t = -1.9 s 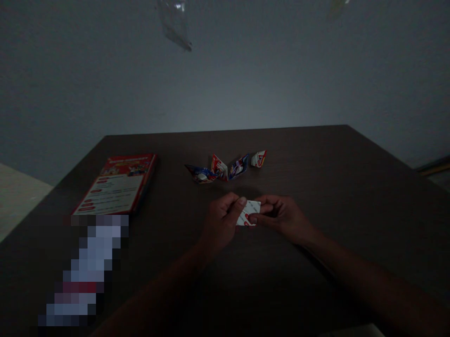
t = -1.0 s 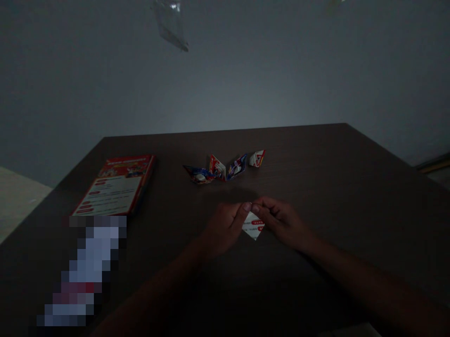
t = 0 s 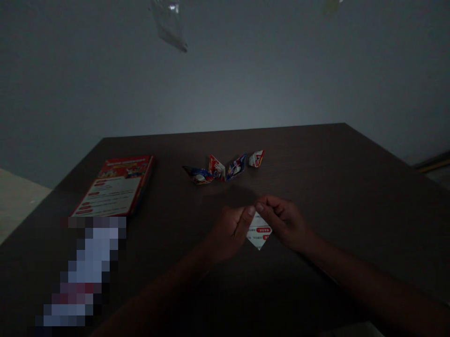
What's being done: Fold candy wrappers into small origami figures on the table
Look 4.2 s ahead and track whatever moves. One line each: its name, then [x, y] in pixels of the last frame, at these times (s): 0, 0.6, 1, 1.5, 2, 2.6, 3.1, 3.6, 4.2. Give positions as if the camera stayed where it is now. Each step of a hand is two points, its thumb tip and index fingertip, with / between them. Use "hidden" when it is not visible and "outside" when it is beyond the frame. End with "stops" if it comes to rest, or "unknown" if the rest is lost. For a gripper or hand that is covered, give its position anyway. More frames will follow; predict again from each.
red and white folded paper: [259, 230] [258, 229] [247, 216] [240, 210] [243, 213] [252, 228] [250, 229] [254, 228] [248, 222]
left hand: [254, 209]/[250, 232] [256, 210]/[252, 231] [245, 199]/[243, 220] [238, 195]/[233, 219] [243, 204]/[244, 214] [250, 210]/[250, 220] [249, 213]/[243, 225] [251, 209]/[249, 220] [244, 204]/[243, 215]
right hand: [256, 207]/[256, 217] [257, 207]/[257, 217] [259, 208]/[250, 203] [255, 213]/[246, 209] [252, 213]/[249, 216] [253, 212]/[260, 224] [252, 214]/[263, 226] [255, 211]/[262, 222] [250, 207]/[263, 222]

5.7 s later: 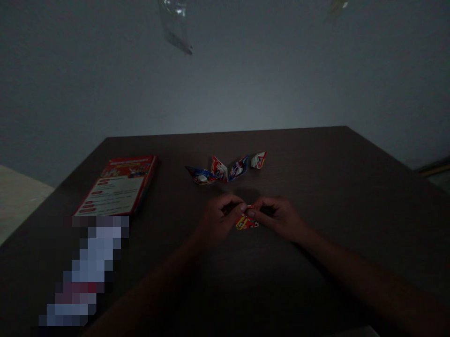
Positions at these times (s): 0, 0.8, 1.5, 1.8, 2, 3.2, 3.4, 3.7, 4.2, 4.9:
red and white folded paper: [247, 218] [252, 216] [252, 217] [252, 219] [252, 219] [253, 210] [252, 208] [250, 202] [248, 194] [245, 196]
left hand: [246, 207]/[246, 211] [251, 209]/[252, 209] [250, 208]/[252, 209] [249, 207]/[251, 209] [248, 206]/[251, 208] [239, 198]/[241, 200] [237, 197]/[237, 199] [231, 194]/[232, 195] [222, 190]/[224, 191] [222, 194]/[222, 197]
right hand: [248, 213]/[253, 218] [255, 212]/[253, 216] [257, 211]/[252, 216] [257, 210]/[252, 214] [257, 209]/[252, 212] [265, 199]/[261, 201] [266, 197]/[263, 199] [270, 194]/[267, 196] [273, 190]/[273, 191] [269, 189]/[269, 196]

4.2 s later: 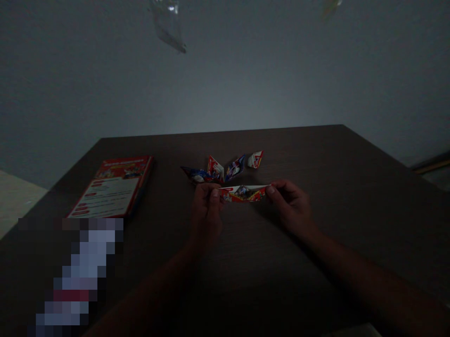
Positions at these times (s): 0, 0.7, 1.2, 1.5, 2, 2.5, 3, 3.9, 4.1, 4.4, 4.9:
red and white folded paper: [243, 194] [242, 196] [242, 202] [242, 202] [243, 202] [244, 202] [244, 201] [241, 210] stops
left hand: [217, 190]/[220, 190] [218, 194]/[218, 197] [221, 200]/[218, 200] [224, 201]/[220, 199] [227, 203]/[233, 203] [233, 210]/[235, 205] [233, 206]/[236, 203] [242, 217]/[243, 208] [241, 216]/[242, 211] stops
right hand: [269, 189]/[268, 190] [265, 188]/[265, 196] [260, 194]/[263, 199] [260, 196]/[263, 201] [259, 197]/[259, 196] [258, 208]/[253, 201] [258, 205]/[251, 201] [258, 207]/[254, 206] [256, 213]/[253, 207] [255, 214]/[253, 211] [257, 214]/[253, 212]

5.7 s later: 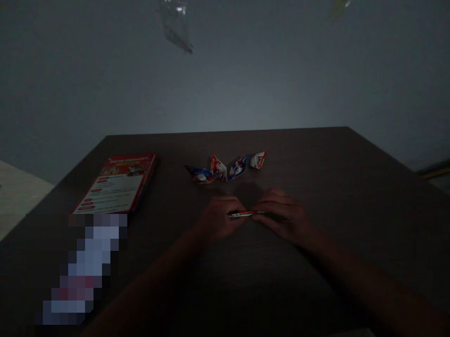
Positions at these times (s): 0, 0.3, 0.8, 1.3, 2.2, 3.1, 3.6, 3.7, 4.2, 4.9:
left hand: [248, 216]/[247, 217] [249, 217]/[248, 218] [250, 218]/[247, 220] [251, 219]/[245, 224] [249, 221]/[245, 228] [250, 223]/[244, 227] [251, 220]/[250, 222] [252, 219]/[249, 221] [250, 219]/[247, 221] [248, 217]/[242, 217]
right hand: [255, 218]/[252, 212] [255, 218]/[252, 216] [254, 219]/[251, 219] [252, 221]/[248, 219] [248, 226]/[244, 224] [253, 223]/[249, 220] [259, 220]/[255, 217] [260, 219]/[257, 217] [264, 217]/[262, 215] [268, 210]/[265, 212]

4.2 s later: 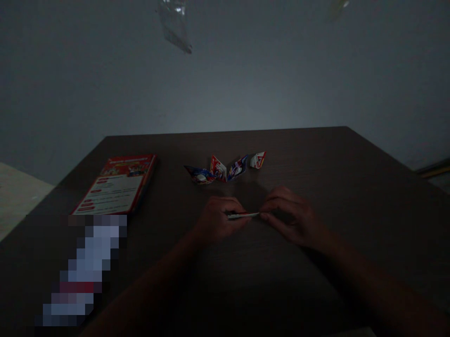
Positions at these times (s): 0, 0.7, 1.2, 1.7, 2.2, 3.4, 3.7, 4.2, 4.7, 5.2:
red and white folded paper: [245, 215] [246, 211] [248, 206] [251, 202] [251, 202] [252, 205] [255, 208] [259, 211] [253, 216] [251, 218]
left hand: [250, 219]/[248, 221] [249, 218]/[243, 217] [249, 211]/[245, 211] [242, 197]/[249, 207] [240, 197]/[241, 212] [248, 204]/[251, 199] [253, 209]/[253, 201] [258, 214]/[258, 204] [250, 212]/[254, 209] [249, 210]/[252, 213]
right hand: [264, 217]/[262, 215] [268, 210]/[266, 212] [267, 204]/[266, 206] [269, 199]/[267, 201] [269, 198]/[267, 199] [260, 207]/[260, 202] [260, 204]/[258, 201] [259, 207]/[258, 203] [256, 210]/[252, 204] [256, 213]/[256, 218]

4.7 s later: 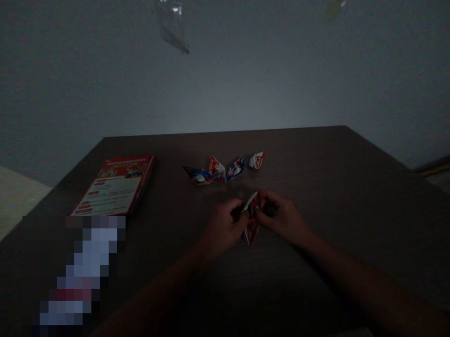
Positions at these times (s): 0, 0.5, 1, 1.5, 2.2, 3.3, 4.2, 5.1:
red and white folded paper: [252, 216] [250, 219] [252, 219] [252, 218] [241, 205] [251, 205] [254, 203] [245, 214]
left hand: [248, 213]/[253, 210] [247, 211]/[250, 214] [249, 214]/[252, 212] [252, 211]/[254, 211] [242, 200]/[243, 199] [247, 210]/[250, 210] [256, 217]/[259, 207] [237, 196]/[249, 204]
right hand: [254, 211]/[251, 205] [255, 214]/[254, 218] [253, 214]/[255, 218] [251, 211]/[256, 218] [260, 208]/[258, 207] [254, 210]/[250, 199] [257, 207]/[250, 198] [241, 220]/[243, 217]

